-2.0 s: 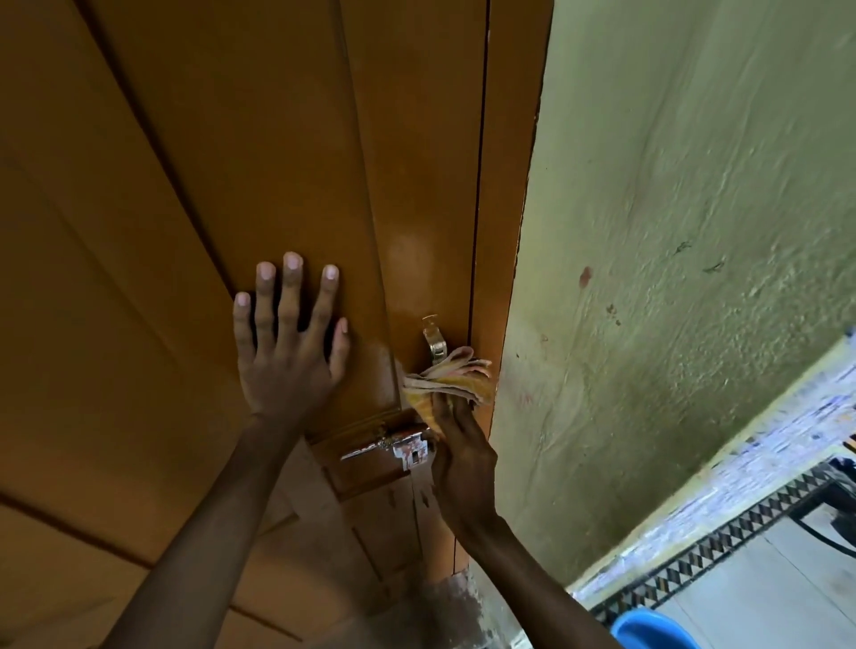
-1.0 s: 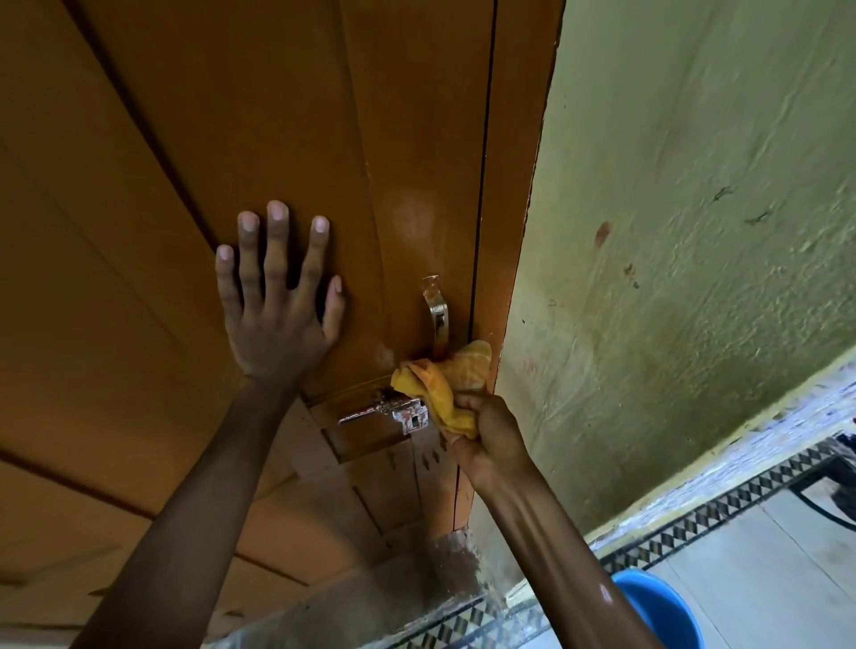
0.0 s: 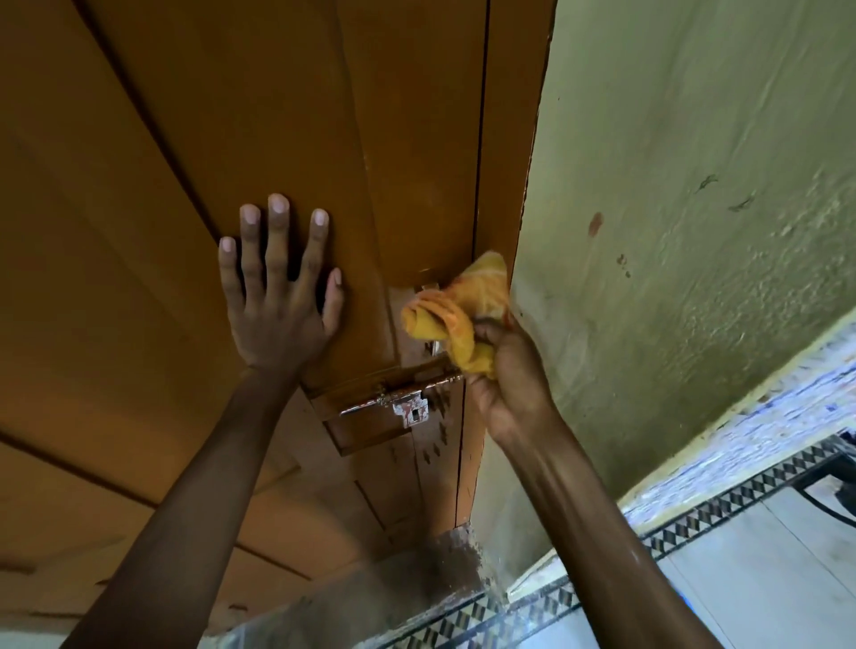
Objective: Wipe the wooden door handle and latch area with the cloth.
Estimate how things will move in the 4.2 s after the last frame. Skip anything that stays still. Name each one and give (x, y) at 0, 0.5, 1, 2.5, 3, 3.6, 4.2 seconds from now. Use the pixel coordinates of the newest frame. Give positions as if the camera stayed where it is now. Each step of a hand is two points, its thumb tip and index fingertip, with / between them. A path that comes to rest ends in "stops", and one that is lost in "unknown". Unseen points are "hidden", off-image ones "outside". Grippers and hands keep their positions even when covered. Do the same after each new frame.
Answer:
yellow-orange patterned cloth: (459, 316) (465, 358) (452, 343) (455, 378) (459, 387) (457, 353) (446, 355)
right hand: (466, 326)/(463, 299) (460, 323)/(447, 297) (447, 352)/(446, 321) (452, 361)/(437, 330) (456, 371)/(439, 340) (478, 341)/(452, 328) (461, 360)/(447, 310)

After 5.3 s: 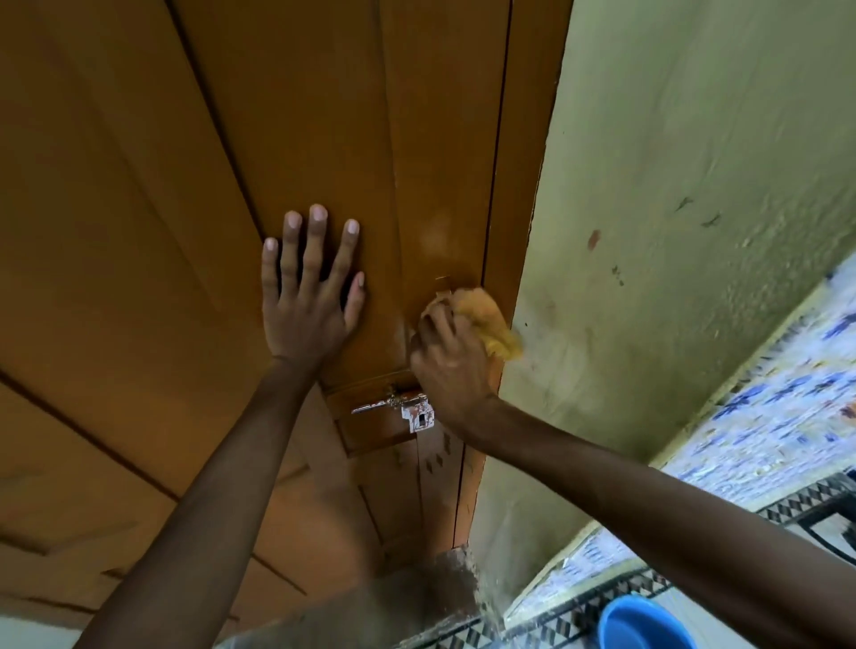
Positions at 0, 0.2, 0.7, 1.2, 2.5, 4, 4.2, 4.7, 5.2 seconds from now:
yellow-orange patterned cloth: (479, 320) (481, 331) (481, 417) (449, 388) (415, 405) (335, 433) (347, 419) (344, 428) (367, 430)
left hand: (353, 267)/(336, 219) (351, 267)/(335, 218) (351, 268)/(336, 221) (350, 270)/(338, 222) (355, 274)/(337, 225) (309, 301)/(316, 259) stops
right hand: (428, 363)/(432, 346) (442, 388)/(442, 368) (498, 403)/(499, 375) (424, 404)/(427, 376) (434, 390)/(446, 383) (341, 418)/(347, 390) (365, 398)/(363, 379) (345, 418)/(344, 410) (374, 417)/(382, 394)

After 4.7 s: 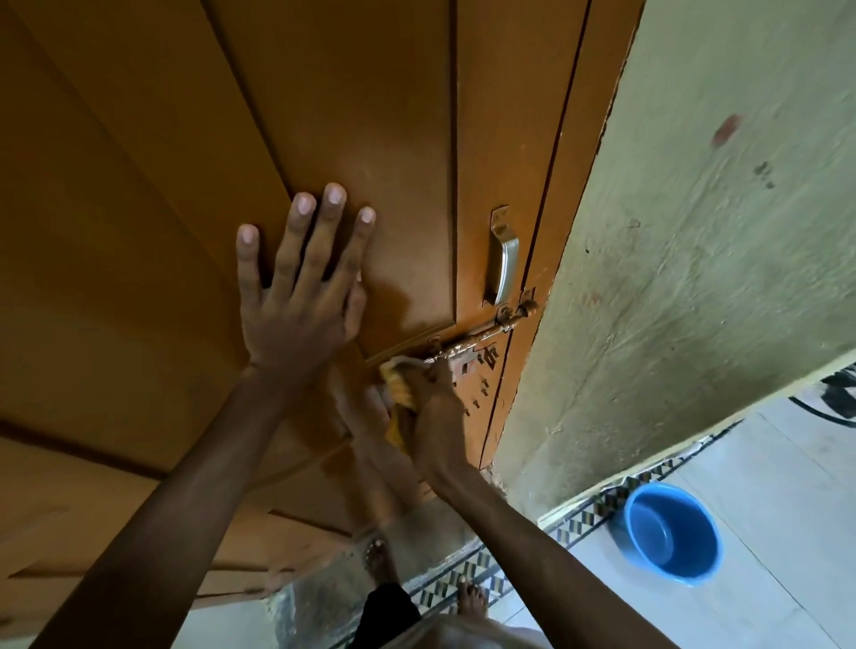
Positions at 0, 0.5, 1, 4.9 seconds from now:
yellow-orange patterned cloth: (400, 397) (427, 396) (428, 388) (464, 406)
right hand: (399, 386)/(395, 378) (433, 381)/(435, 354) (434, 389)/(432, 368) (476, 377)/(484, 380)

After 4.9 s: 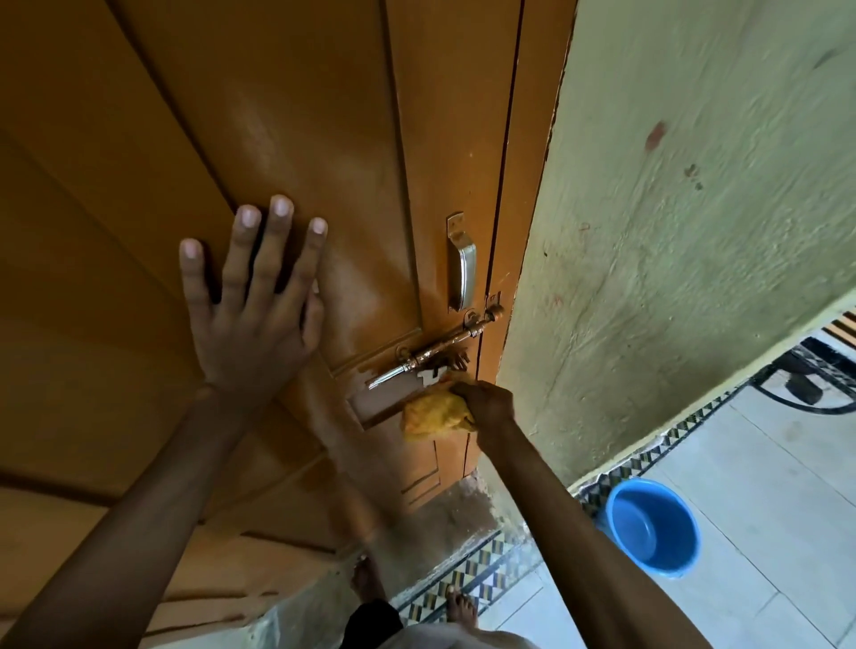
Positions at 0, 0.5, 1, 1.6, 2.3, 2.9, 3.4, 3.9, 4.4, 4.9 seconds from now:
yellow-orange patterned cloth: (437, 413) (409, 356) (383, 383) (401, 432) (446, 385) (525, 397) (437, 407) (466, 388) (473, 392) (465, 395)
metal door latch with hasp: (431, 368) (431, 368) (431, 368) (431, 368) (431, 368) (448, 383) (457, 380) (455, 378) (455, 381) (455, 386)
left hand: (303, 274)/(300, 216) (311, 289)/(313, 232) (317, 287)/(320, 234) (314, 291)/(321, 235) (369, 384)/(373, 373) (373, 388)/(374, 374) (379, 382)/(373, 378) (370, 398)/(371, 380) (378, 402)/(373, 384) (376, 392)/(372, 382)
right hand: (447, 384)/(456, 386) (404, 365)/(410, 338) (371, 400)/(369, 368) (410, 399)/(407, 389) (451, 360)/(451, 334) (539, 364)/(516, 363) (451, 328)/(420, 353) (503, 331)/(461, 356) (495, 361)/(465, 370) (463, 368)/(451, 367)

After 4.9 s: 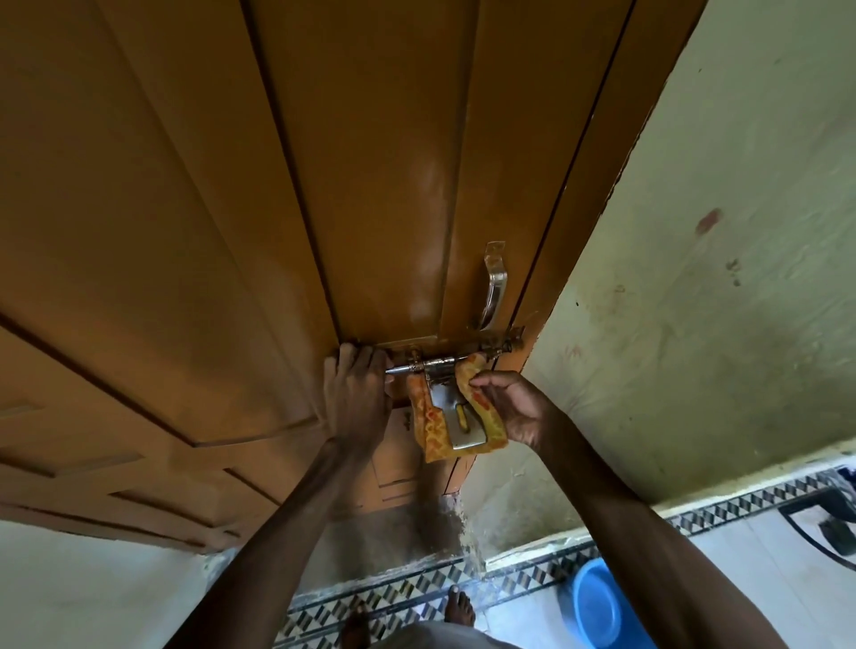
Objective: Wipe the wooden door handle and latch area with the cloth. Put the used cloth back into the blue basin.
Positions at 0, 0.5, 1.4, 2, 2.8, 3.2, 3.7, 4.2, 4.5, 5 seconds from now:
yellow-orange patterned cloth: (457, 412) (471, 441) (434, 358) (479, 359) (505, 282) (510, 411) outside outside outside (608, 613)
metal door latch with hasp: (452, 401) (448, 401) (442, 387) (438, 378) (438, 378) (438, 378) (438, 378) (438, 378) hidden hidden
left hand: (377, 382)/(377, 372) (374, 388)/(380, 369) (371, 399)/(379, 372) (384, 383)/(383, 369) (415, 269)/(408, 207) (411, 299)/(405, 240) outside outside outside (589, 625)/(569, 611)
right hand: (463, 386)/(454, 382) (460, 406)/(449, 404) (425, 372)/(436, 352) (476, 356)/(486, 336) (487, 286)/(524, 274) (508, 389)/(516, 364) outside outside outside (617, 627)/(607, 606)

